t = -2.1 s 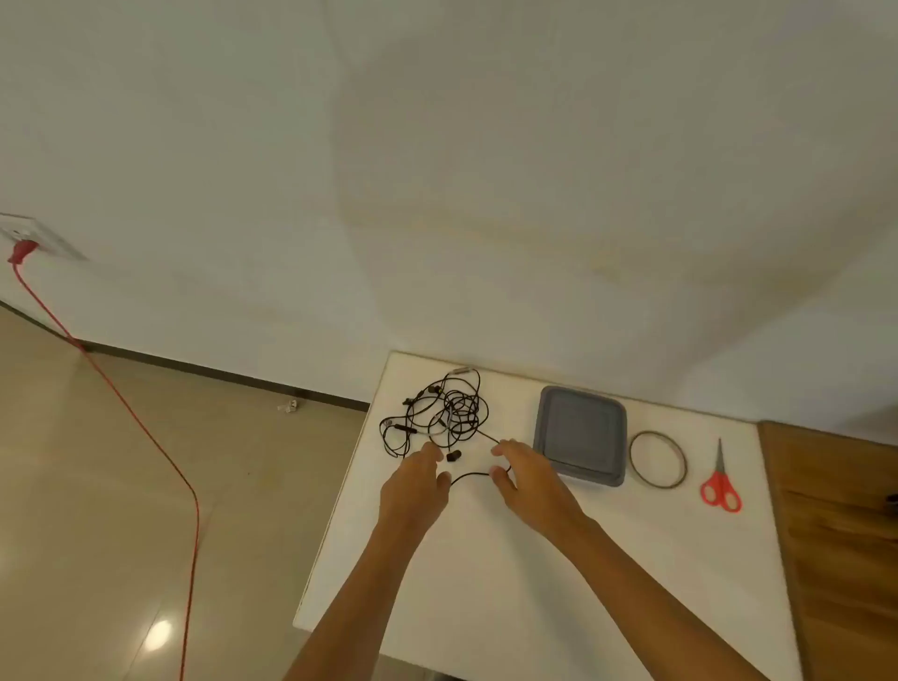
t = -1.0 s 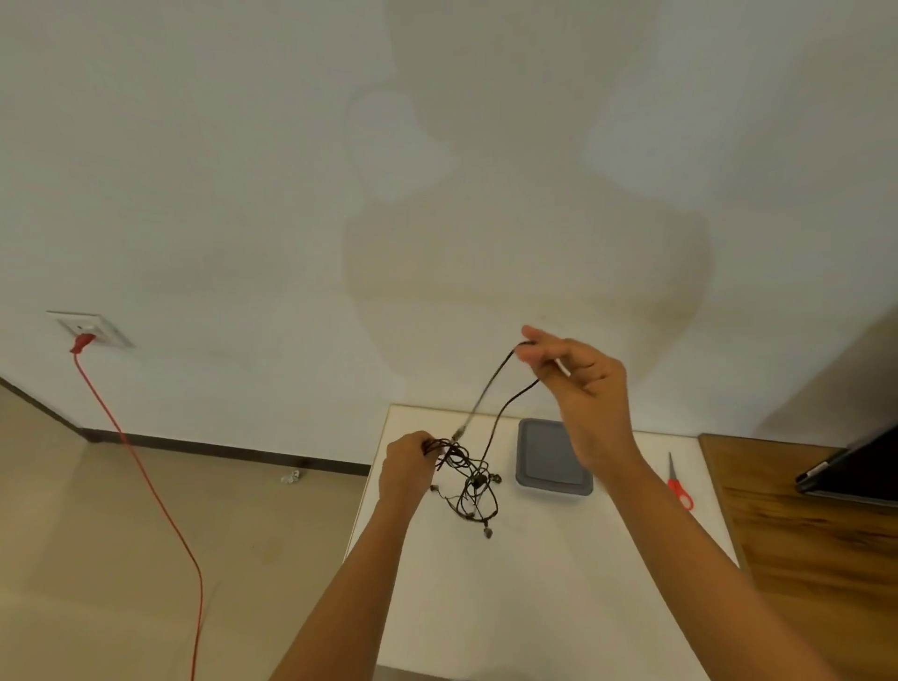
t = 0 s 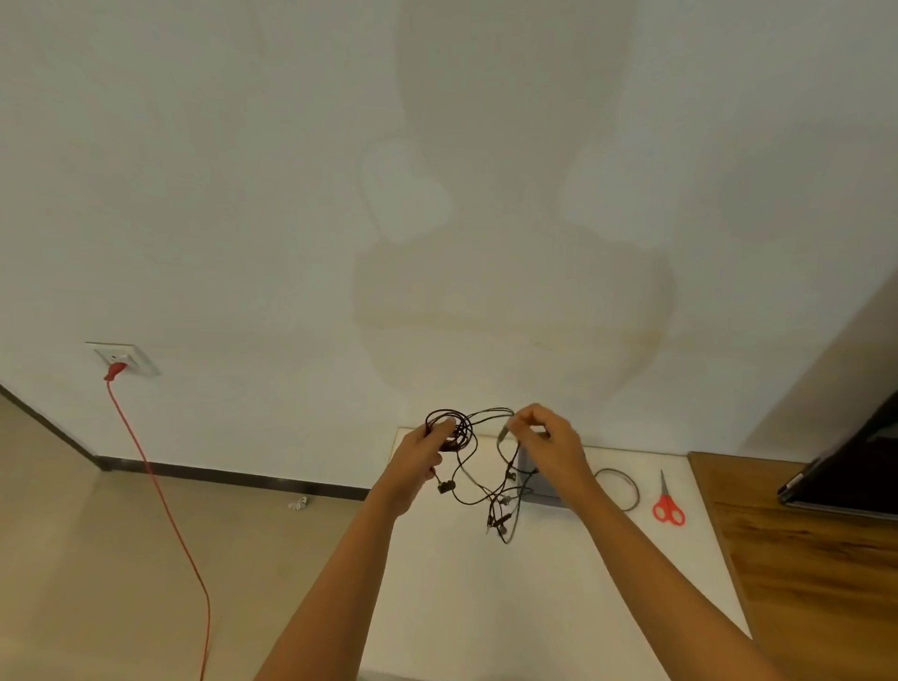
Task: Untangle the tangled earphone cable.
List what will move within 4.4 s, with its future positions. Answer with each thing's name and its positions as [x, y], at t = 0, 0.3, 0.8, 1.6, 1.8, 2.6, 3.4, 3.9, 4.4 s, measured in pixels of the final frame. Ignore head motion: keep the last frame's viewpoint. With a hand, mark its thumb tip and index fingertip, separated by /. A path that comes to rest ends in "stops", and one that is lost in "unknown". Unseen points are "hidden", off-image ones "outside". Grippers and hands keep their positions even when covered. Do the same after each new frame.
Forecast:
black wired earphones: [456, 435] [466, 431] [492, 448] [459, 432] [458, 430] [445, 431] [444, 414] [459, 403] [441, 398]
black and grey wired earphones: [497, 484] [538, 431] [539, 445] [495, 500] [490, 497] [459, 518] [459, 522] [448, 528] [427, 534]
left hand: [451, 424]/[457, 438] [416, 451]/[431, 462] [433, 466]/[429, 465] [445, 359]/[451, 370] [437, 322]/[452, 342] [460, 310]/[487, 325] [448, 349]/[444, 327] [419, 388]/[431, 399] [439, 360]/[458, 381]
right hand: [514, 418]/[513, 427] [599, 350]/[594, 355] [590, 345]/[578, 348] [526, 440]/[522, 452] [512, 472]/[515, 473] [477, 464]/[499, 456] [487, 427]/[490, 435] [573, 427]/[571, 421] [496, 428]/[509, 419]

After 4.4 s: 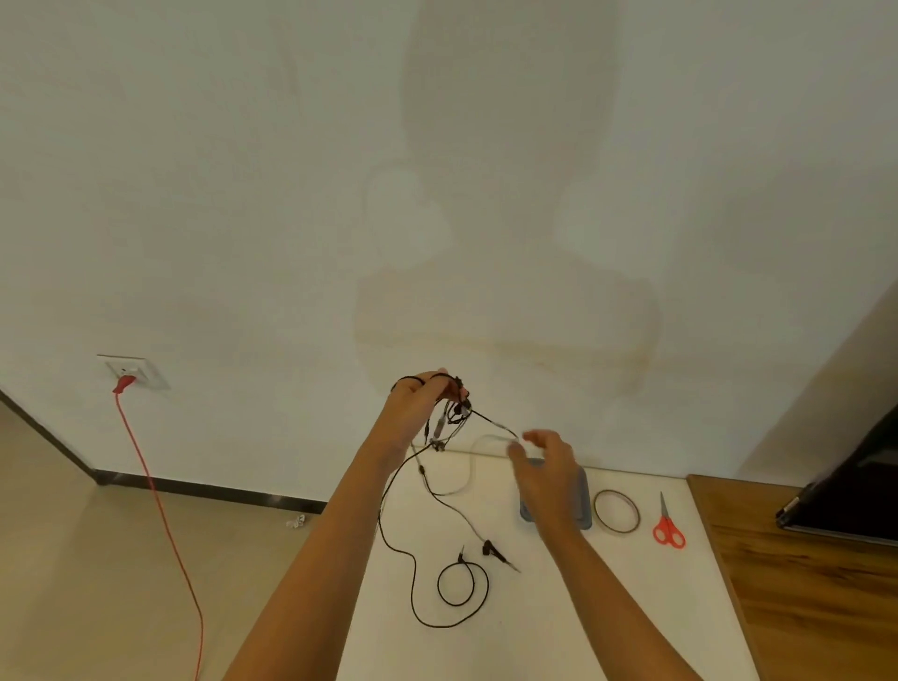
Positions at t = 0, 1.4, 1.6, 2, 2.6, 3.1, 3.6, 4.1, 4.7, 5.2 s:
black wired earphones: [449, 414] [439, 416] [409, 411] [382, 415] [441, 392] [402, 423] [462, 428] [467, 425] [446, 406] [428, 396]
black and grey wired earphones: [435, 548] [544, 550] [549, 551] [538, 567] [473, 580] [485, 588] [513, 608] [526, 630] [509, 607] [503, 589]
left hand: [450, 377]/[467, 398] [363, 389]/[374, 389] [326, 377]/[340, 370] [329, 361]/[348, 350] [427, 342]/[466, 337] [438, 328]/[456, 322] [498, 400]/[490, 405] [481, 363]/[492, 411] [442, 354]/[457, 366] [416, 332]/[437, 343]
right hand: [503, 444]/[515, 436] [599, 480]/[586, 472] [604, 523]/[596, 510] [573, 531]/[566, 529] [408, 477]/[425, 436] [474, 456]/[462, 467] [499, 388]/[487, 383] [495, 399]/[491, 391] [473, 438]/[477, 437] [484, 465]/[482, 460]

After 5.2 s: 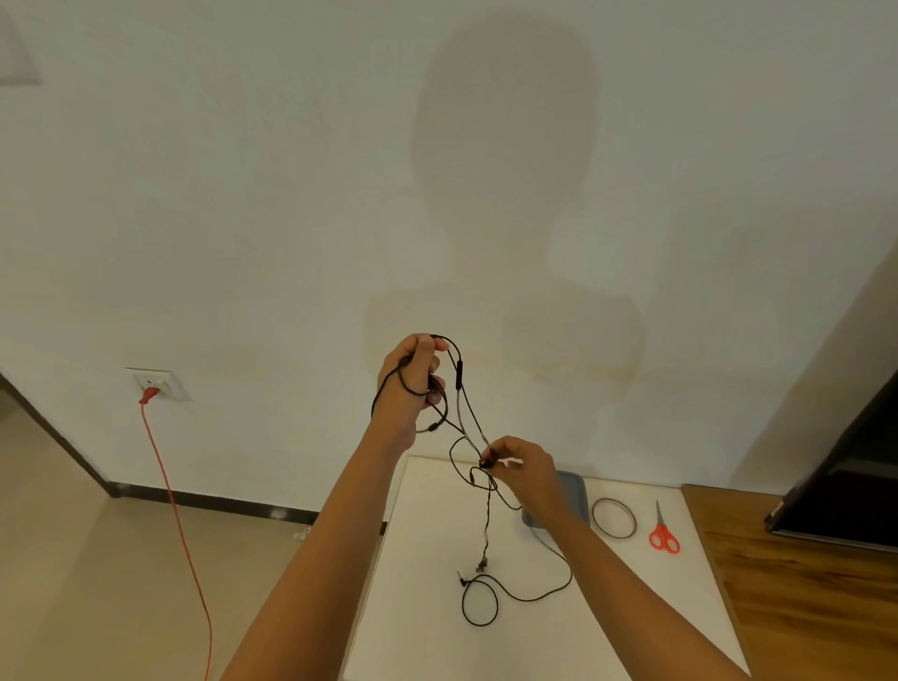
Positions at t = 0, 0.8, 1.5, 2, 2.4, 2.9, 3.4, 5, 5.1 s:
black wired earphones: [438, 400] [431, 416] [434, 384] [428, 376] [434, 430] [450, 480] [483, 520] [631, 620] [628, 620]
black and grey wired earphones: [505, 562] [506, 553] [467, 589] stops
left hand: [429, 342]/[447, 351] [446, 370]/[461, 378] [448, 323]/[469, 332] [453, 314]/[476, 320] [441, 384]/[446, 391] [448, 433]/[462, 445] [510, 475]/[518, 497] [567, 545]/[568, 559] [567, 539]/[568, 553]
right hand: [488, 465]/[486, 460] [501, 447]/[501, 447] [449, 524]/[448, 501] [422, 521]/[423, 501] [467, 453]/[460, 445] [494, 473]/[487, 466] [572, 554]/[551, 552] [667, 465]/[659, 454] [664, 467]/[655, 455]

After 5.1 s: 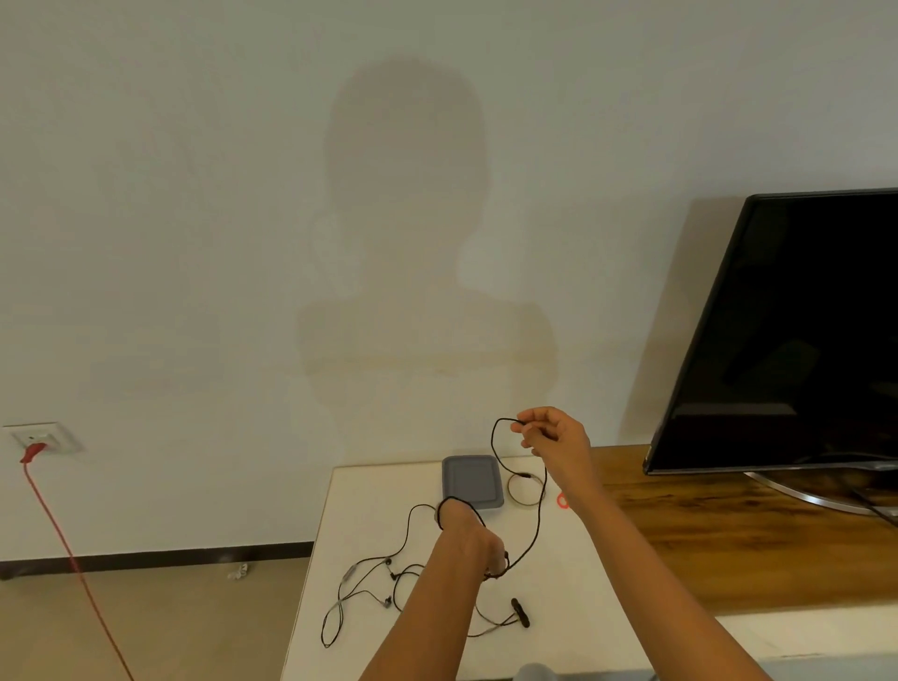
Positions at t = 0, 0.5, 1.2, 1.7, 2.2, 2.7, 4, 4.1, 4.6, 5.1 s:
black wired earphones: [514, 562] [496, 557] [506, 551] [479, 534] [491, 472] [467, 480] [396, 440] [395, 440] [460, 500] [384, 436]
left hand: [461, 505]/[468, 520] [435, 501]/[452, 514] [472, 471]/[480, 476] [465, 410]/[469, 446] [297, 376]/[317, 370] [393, 421]/[405, 450] [201, 399]/[220, 385] [198, 401]/[214, 385] [415, 441]/[439, 469] [322, 391]/[345, 415]
right hand: [529, 427]/[521, 418] [506, 452]/[492, 451] [501, 494]/[501, 482] [470, 410]/[471, 406] [484, 448]/[478, 464] [447, 427]/[443, 450] [522, 450]/[517, 482] [518, 444]/[514, 479] [411, 426]/[419, 465] [432, 456]/[426, 470]

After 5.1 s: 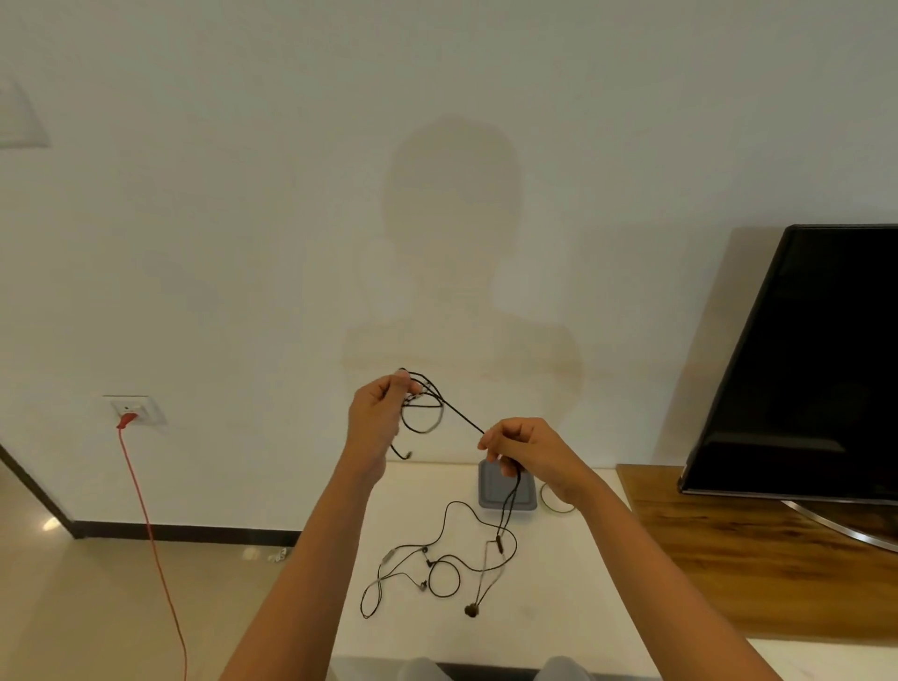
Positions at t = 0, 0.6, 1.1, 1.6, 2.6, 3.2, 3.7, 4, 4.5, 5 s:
black wired earphones: [446, 413] [415, 398] [404, 397] [388, 415] [451, 520] [472, 501] [497, 493] [537, 516] [483, 484] [487, 521]
left hand: [398, 370]/[416, 390] [352, 351]/[376, 368] [342, 337]/[366, 348] [304, 333]/[331, 344] [404, 429]/[418, 448] [442, 424]/[453, 441] [419, 390]/[420, 404] [371, 376]/[385, 386] [414, 366]/[425, 387] [420, 367]/[434, 385]
right hand: [485, 434]/[479, 448] [506, 450]/[500, 460] [480, 493]/[494, 524] [528, 585]/[531, 603] [558, 583]/[555, 583] [544, 560]/[554, 531] [494, 431]/[487, 441] [514, 450]/[506, 463] [486, 434]/[486, 437] [463, 408]/[452, 420]

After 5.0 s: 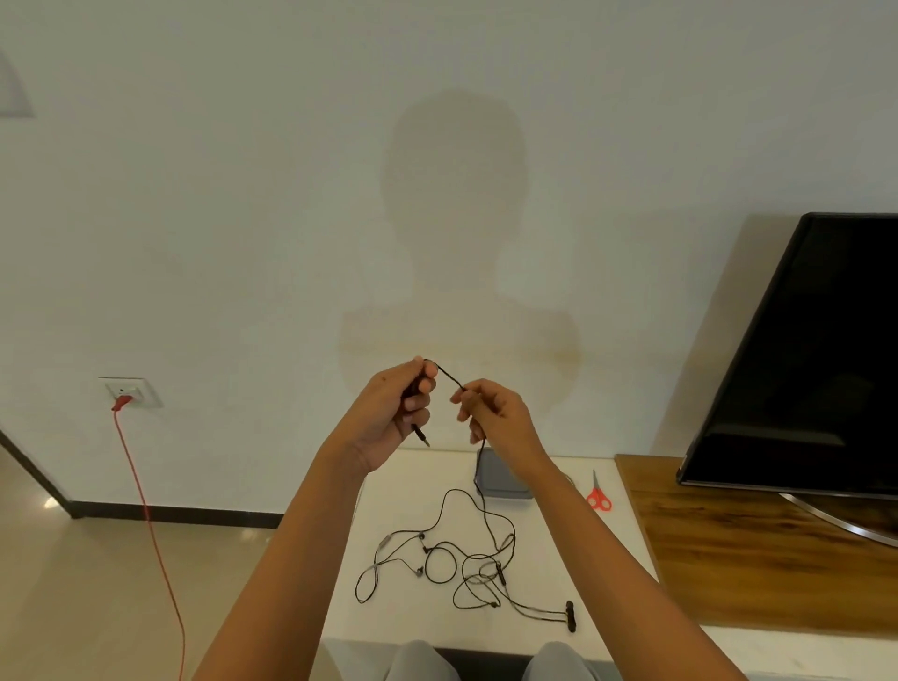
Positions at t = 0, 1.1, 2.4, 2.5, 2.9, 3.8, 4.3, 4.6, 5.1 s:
black wired earphones: [487, 513] [483, 507] [475, 477] [461, 443] [453, 470] [454, 448] [437, 423] [451, 454] [462, 426]
left hand: [420, 354]/[434, 373] [424, 370]/[438, 394] [434, 411]/[446, 435] [441, 427]/[453, 454] [451, 430]/[450, 465] [457, 421]/[477, 449] [435, 393]/[456, 410] [464, 419]/[468, 449] [454, 389]/[457, 419]
right hand: [464, 397]/[452, 409] [454, 469]/[446, 486] [459, 418]/[476, 455] [474, 378]/[487, 416] [490, 380]/[495, 416] [463, 377]/[461, 391] [448, 462]/[450, 487] [456, 447]/[460, 451] [463, 421]/[469, 430]

